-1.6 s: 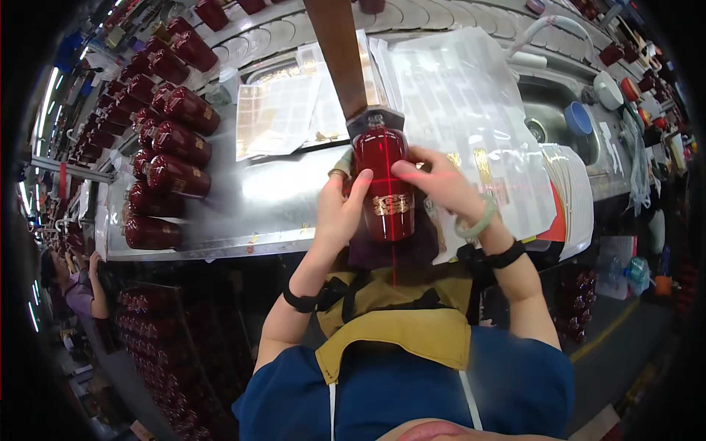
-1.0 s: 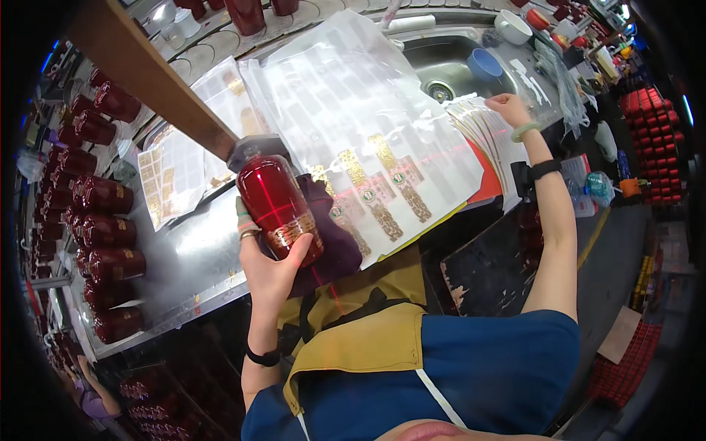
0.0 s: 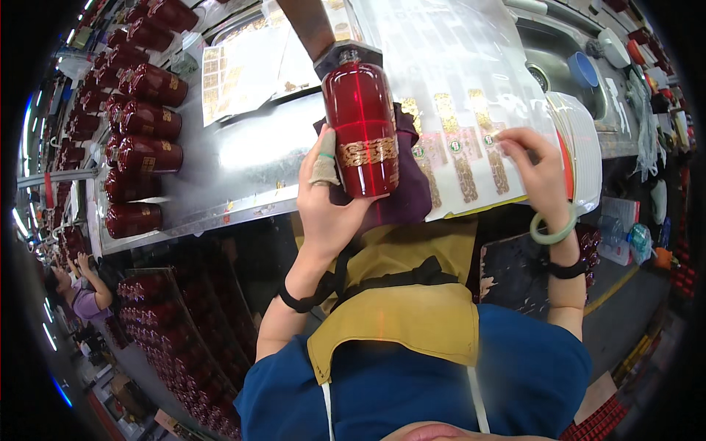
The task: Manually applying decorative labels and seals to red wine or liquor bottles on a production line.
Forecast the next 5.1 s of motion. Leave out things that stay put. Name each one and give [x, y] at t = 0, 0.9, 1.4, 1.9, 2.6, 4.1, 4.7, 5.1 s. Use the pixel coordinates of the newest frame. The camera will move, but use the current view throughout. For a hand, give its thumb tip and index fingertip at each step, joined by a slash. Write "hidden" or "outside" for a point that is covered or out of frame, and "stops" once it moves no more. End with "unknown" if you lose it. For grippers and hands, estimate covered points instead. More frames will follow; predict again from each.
thin gold strip: [496, 143] [380, 192] [380, 192] [386, 189] [379, 193] [375, 192] [381, 191] [386, 189]
left hand: [375, 186]/[331, 131] [364, 191]/[333, 143] [364, 191]/[334, 145] [368, 200]/[373, 188] [370, 198]/[339, 154] [353, 195]/[343, 170] [366, 192]/[366, 185] [359, 191]/[362, 185]
right hand: [506, 142]/[502, 137] [396, 188]/[406, 187] [396, 189]/[406, 188] [395, 188]/[407, 188] [395, 195]/[403, 190] [391, 191]/[405, 188] [390, 190]/[403, 186] [406, 188]/[414, 183]

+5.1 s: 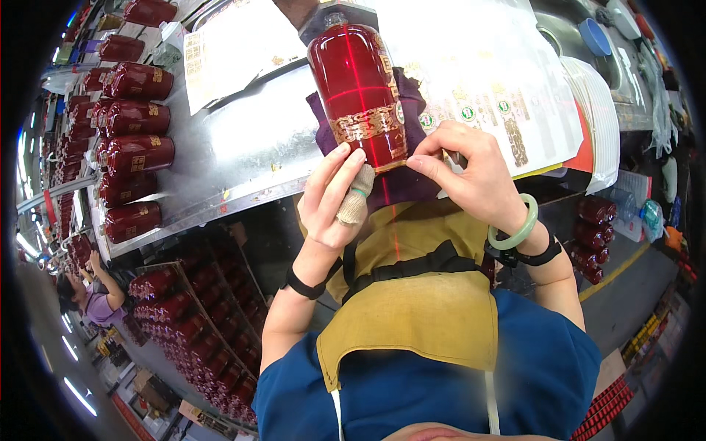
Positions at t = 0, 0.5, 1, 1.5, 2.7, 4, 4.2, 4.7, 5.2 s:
left hand: [361, 169]/[363, 163] [370, 165]/[374, 159] [373, 165]/[376, 162] [363, 168]/[362, 159] [366, 162]/[361, 154] [374, 165]/[372, 154] [359, 166]/[350, 152] [367, 164]/[357, 150] [368, 168]/[371, 158]

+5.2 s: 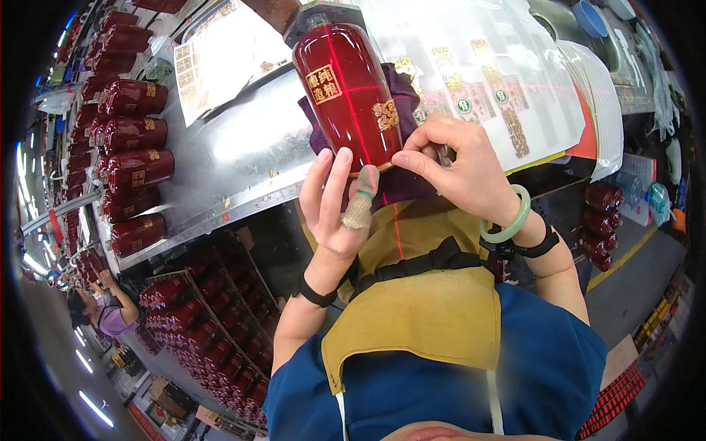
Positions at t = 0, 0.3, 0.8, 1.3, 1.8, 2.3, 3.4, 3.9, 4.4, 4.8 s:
thin gold strip: [384, 166] [389, 164] [379, 169] [373, 171] [375, 170] [385, 166] hidden [365, 168] [374, 164] [367, 163]
dark flat scraper card: [442, 155] [442, 156] [433, 149] [430, 152] [431, 152] [439, 152] [402, 187] [407, 182] [422, 174] [412, 186]
left hand: [364, 169]/[365, 159] [370, 166]/[363, 154] [356, 169]/[346, 154] [357, 170]/[346, 154] [354, 170]/[345, 154] [366, 168]/[349, 156] [365, 156]/[363, 122] [349, 160]/[340, 127] [352, 165]/[329, 136] [344, 171]/[317, 138]
right hand: [401, 159]/[412, 157] [403, 157]/[414, 155] [385, 157]/[403, 150] [385, 159]/[403, 153] [387, 159]/[400, 154] [405, 147]/[407, 142] [404, 154]/[406, 150] [405, 150]/[406, 146] [423, 143]/[424, 140] [418, 144]/[421, 141]

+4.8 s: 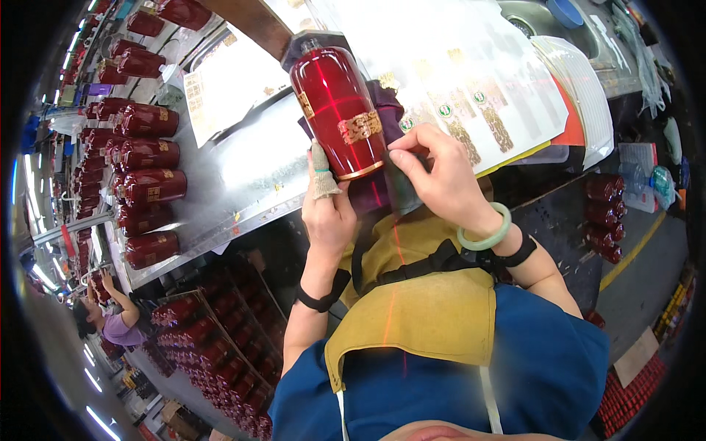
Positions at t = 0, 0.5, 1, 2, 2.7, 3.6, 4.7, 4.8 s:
red bottle with gold decals: [338, 110] [347, 121] [553, 203] [599, 261] [631, 271] hidden hidden hidden
left hand: [342, 181]/[315, 151] [330, 96]/[338, 94] [476, 222]/[493, 119] [258, 97]/[247, 75] [159, 136]/[155, 118] [94, 165]/[88, 159] [36, 218]/[32, 210] [39, 219]/[36, 209]
right hand: [404, 148]/[407, 145] [409, 102]/[403, 97] [544, 192]/[545, 176] [602, 264]/[600, 264] [624, 190]/[626, 186] [438, 75]/[432, 70] [350, 113]/[347, 95] [343, 122]/[337, 96]

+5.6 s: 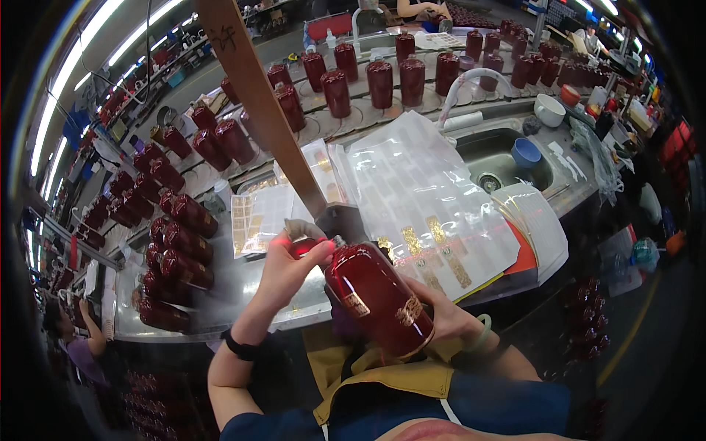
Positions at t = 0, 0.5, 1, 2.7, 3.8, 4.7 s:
red bottle with gold decals: [377, 298] [367, 267] [352, 259] [354, 257] [356, 255] [468, 311]
thin gold strip: hidden hidden hidden [439, 250] [410, 273] hidden
dark flat scraper card: hidden hidden hidden [471, 255] [439, 271] [518, 315]
left hand: [326, 245]/[326, 240] [326, 245]/[340, 241] [368, 308]/[328, 255] [374, 298]/[333, 259] [345, 273]/[317, 249] [459, 339]/[474, 285]
right hand: [405, 355]/[381, 272] [380, 318]/[385, 245] [364, 301]/[368, 239] [452, 253]/[452, 250] [415, 268]/[418, 272] [498, 312]/[502, 303]

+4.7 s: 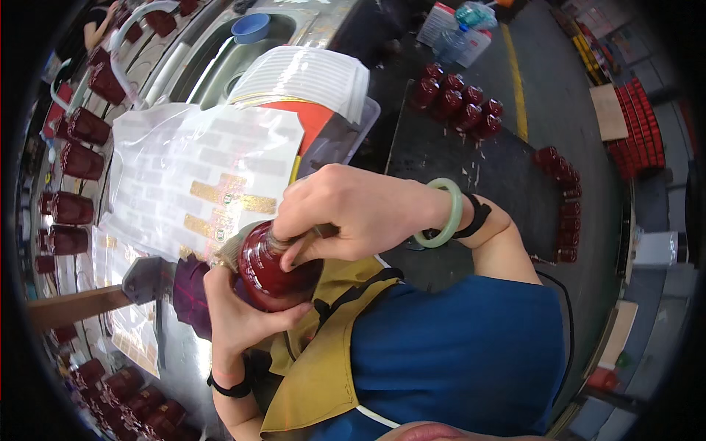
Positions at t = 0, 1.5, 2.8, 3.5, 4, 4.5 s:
red bottle with gold decals: hidden outside [189, 317] [182, 318] stops
thin gold strip: hidden hidden [202, 268] [225, 248] [230, 332] [229, 324]
dark flat scraper card: [322, 232] hidden [224, 251] [246, 230] [237, 314] [236, 296]
left hand: [302, 299]/[263, 232] outside [166, 305]/[177, 293] [232, 323]/[185, 332] [235, 325]/[188, 331] [225, 332]/[193, 328]
right hand: [290, 260]/[287, 241] [410, 120]/[408, 118] [221, 287]/[216, 267] [230, 248]/[233, 243] [233, 334]/[232, 328] [230, 317]/[233, 308]

